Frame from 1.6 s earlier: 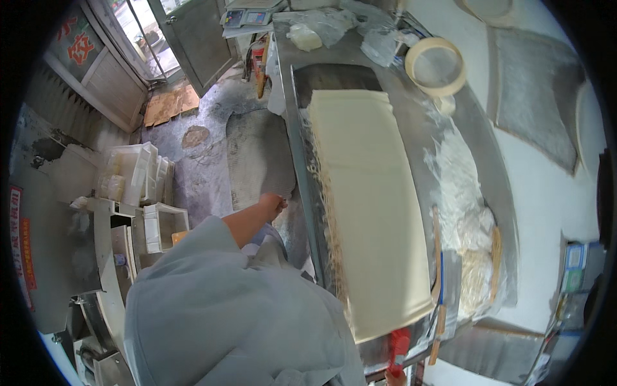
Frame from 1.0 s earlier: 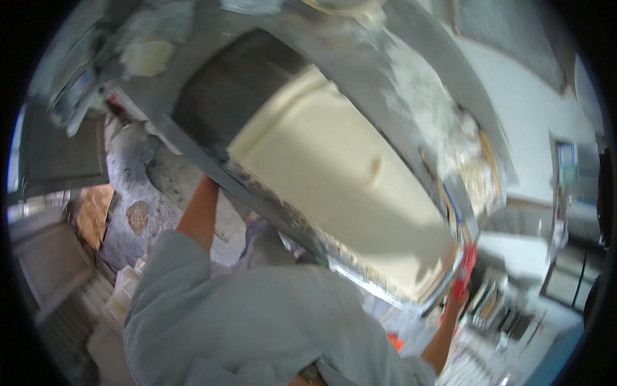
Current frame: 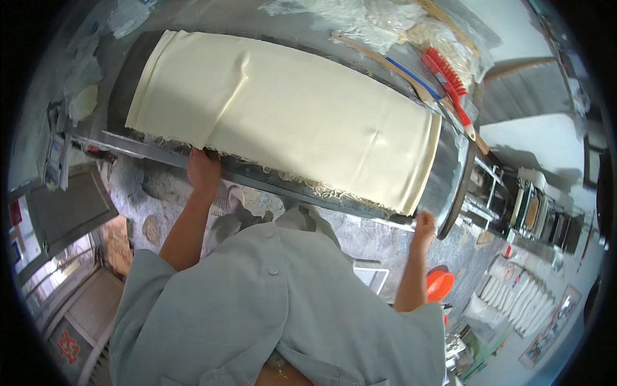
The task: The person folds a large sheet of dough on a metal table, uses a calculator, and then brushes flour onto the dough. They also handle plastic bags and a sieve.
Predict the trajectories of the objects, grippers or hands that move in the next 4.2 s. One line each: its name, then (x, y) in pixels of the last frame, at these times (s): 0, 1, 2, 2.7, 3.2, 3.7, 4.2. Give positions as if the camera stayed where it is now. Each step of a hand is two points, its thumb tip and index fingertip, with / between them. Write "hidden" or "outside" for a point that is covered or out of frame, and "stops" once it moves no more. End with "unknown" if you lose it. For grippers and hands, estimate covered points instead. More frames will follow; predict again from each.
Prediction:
bunch of dough trimmings: hidden hidden (257, 159) (234, 151) (201, 142) (197, 144) (165, 167)
left hand: (212, 151)/(204, 146) (228, 142)/(225, 141) (233, 150)/(237, 153) (200, 148)/(208, 153) (170, 142)/(174, 136) (195, 142)/(201, 140) (178, 165)/(182, 166)
right hand: (422, 210)/(423, 209) (340, 180)/(347, 180) (274, 163)/(281, 165) (233, 150)/(254, 153) (202, 143)/(211, 140) (191, 135)/(203, 137) (159, 170)/(163, 171)

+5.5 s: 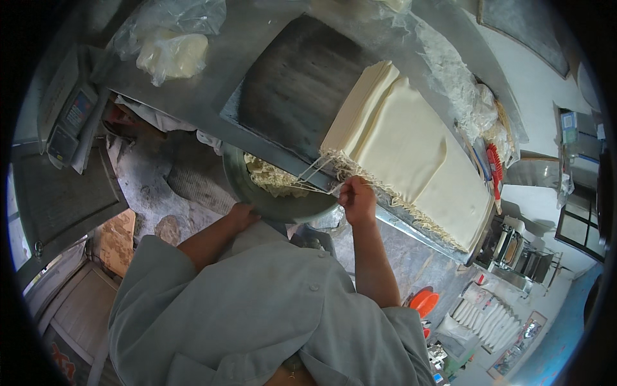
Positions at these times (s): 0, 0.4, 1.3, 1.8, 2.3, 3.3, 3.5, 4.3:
left hand: (258, 217)/(253, 211) (304, 175)/(298, 169) (301, 188)/(297, 181) (335, 174)/(331, 173) (318, 186)/(316, 182) (345, 174)/(340, 167) (333, 182)/(329, 178) (298, 195)/(300, 186)
right hand: (354, 176)/(347, 181) (345, 182)/(342, 183) (337, 190)/(338, 189) (347, 175)/(340, 178) (327, 171)/(325, 174) (367, 176)/(359, 179) (340, 182)/(337, 184) (362, 183)/(360, 187)

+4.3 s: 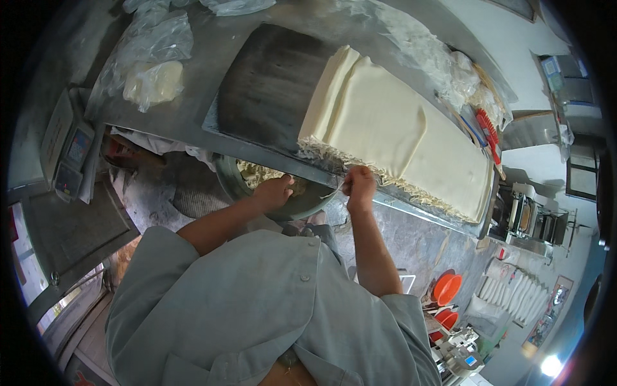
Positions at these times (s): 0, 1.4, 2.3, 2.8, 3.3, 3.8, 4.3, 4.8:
large folded dough sheet: (399, 133) (399, 133) (391, 133) (383, 137) (386, 143) (395, 135) (385, 151) (375, 155)
left hand: (290, 192)/(291, 183) (256, 180)/(258, 175) (343, 68)/(337, 63) (339, 73)/(340, 69) (335, 114)/(347, 87) (279, 71)/(303, 79) (297, 84)/(286, 67) (375, 133)/(376, 103)
right hand: (349, 168)/(347, 172) (381, 221)/(377, 230) (414, 133)/(418, 136) (361, 70)/(359, 62) (419, 145)/(426, 141) (350, 86)/(354, 74) (480, 169)/(481, 165) (499, 154)/(500, 147)

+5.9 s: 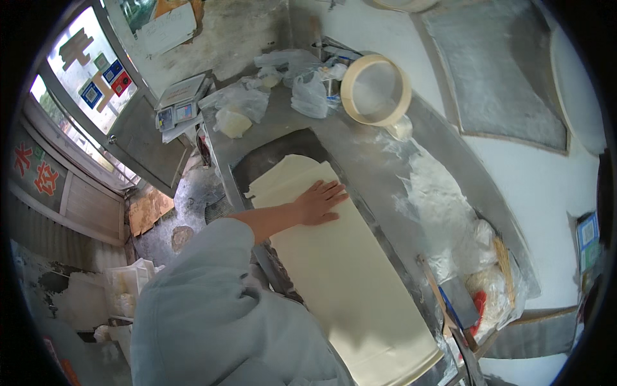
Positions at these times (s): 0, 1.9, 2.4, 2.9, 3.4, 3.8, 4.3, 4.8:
large cleaver with black spine: (469, 362) (366, 184) (359, 165) (351, 164) (332, 144) (326, 110) (346, 150) (376, 163)
crumpled clear plastic bag: (287, 64) (287, 64) (294, 85) (291, 79) stops
left hand: (333, 214)/(343, 192) (298, 78)/(305, 61) (289, 101)/(289, 100) (318, 80)/(317, 80) (300, 103)/(307, 96) (323, 136)/(335, 150) (329, 151)/(341, 157) (351, 156)/(363, 162)
right hand: outside (391, 236)/(393, 232) (368, 191)/(369, 187) (359, 187)/(357, 180) (337, 193)/(339, 188) (337, 192)/(342, 179) (458, 323)/(464, 314) (443, 349)/(450, 349)

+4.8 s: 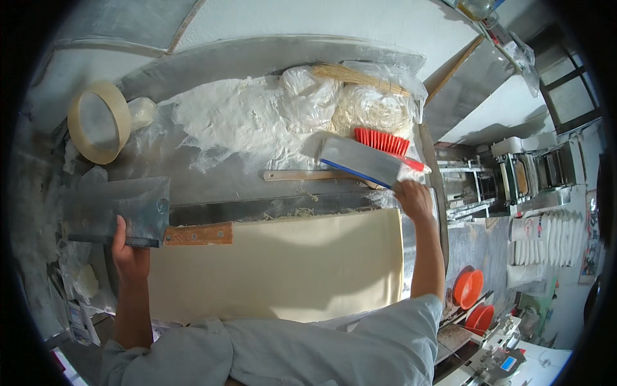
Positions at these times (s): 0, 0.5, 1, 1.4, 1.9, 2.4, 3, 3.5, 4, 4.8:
large cleaver with black spine: (121, 212) (131, 216) (127, 233) (108, 250) (96, 267) (110, 199) (130, 185) (130, 179) stops
small cleaver with blue spine: (361, 161) (405, 229) (380, 240) (380, 240) hidden hidden hidden hidden hidden hidden
round wooden sieve: (98, 122) (98, 122) (98, 122) (98, 122) (98, 122) (98, 122) (98, 122) (98, 122) (98, 122) (132, 106)
empty whitish plastic bag: (94, 178) (94, 178) (94, 178) (94, 178) (94, 178) (94, 178) (94, 178) (97, 211) (106, 258) (121, 229)
empty clear plastic bag: (80, 245) (80, 245) (80, 245) (80, 245) (80, 245) (80, 245) (112, 251) (89, 217) hidden hidden
crumpled clear plastic bag: (67, 200) (67, 200) (67, 200) (67, 200) (67, 200) (67, 200) (67, 200) (70, 190) (71, 230) (66, 214)
left hand: (118, 220)/(129, 208) (127, 221)/(140, 211) (125, 238)/(129, 226) (113, 262)/(113, 251) (110, 270)/(114, 262) (124, 198)/(146, 204) (110, 256)/(112, 255) (81, 209)/(78, 194) (84, 244)/(85, 239) (71, 172)/(72, 175)
right hand: (397, 194)/(403, 187) (417, 199)/(418, 196) (262, 156)/(266, 137) (238, 115)/(244, 101) (236, 121)/(227, 111) (182, 201)/(183, 191) (149, 183)/(140, 169) (107, 232)/(104, 233) (102, 236)/(102, 236) (131, 104)/(151, 84)

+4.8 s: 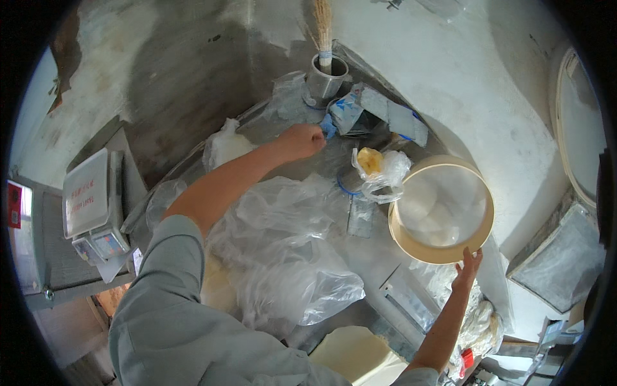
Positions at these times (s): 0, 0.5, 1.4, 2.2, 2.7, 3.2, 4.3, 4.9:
round wooden sieve: (442, 209) (440, 211) (480, 272) (460, 273) stops
crumpled clear plastic bag: (275, 212) (275, 212) (275, 212) (275, 212) (275, 212) (275, 212) (268, 213) (282, 229)
container lined with a bag of yellow stuff: (378, 172) (378, 172) (378, 172) (384, 173) (312, 134) (328, 165) (362, 173) (362, 173)
gray rectangular whetstone: (362, 216) (362, 216) (362, 216) (362, 216) (362, 216) (383, 216) (377, 230) (377, 230)
small bag with a dough piece: (228, 148) (228, 148) (228, 148) (228, 148) (228, 148) (228, 148) (283, 116) (290, 120)
clear bag of dough wrappers: (166, 201) (166, 201) (166, 201) (166, 201) (166, 201) (166, 201) (166, 201) (179, 217)
blue and white packet: (341, 114) (347, 103) (340, 110) (345, 110) stops
left hand: (327, 145)/(316, 142) (341, 110)/(337, 100) (331, 111)/(327, 105) (365, 183)/(375, 151) (301, 154)/(299, 111) (312, 184)/(320, 138) (278, 112)/(282, 103) (167, 195)/(165, 186)
right hand: (466, 248)/(476, 246) (459, 248)/(459, 247) (476, 310)/(476, 308) (459, 305)/(466, 307) (397, 254)/(399, 244) (374, 252)/(371, 237) (290, 217)/(289, 213) (333, 235)/(334, 232)

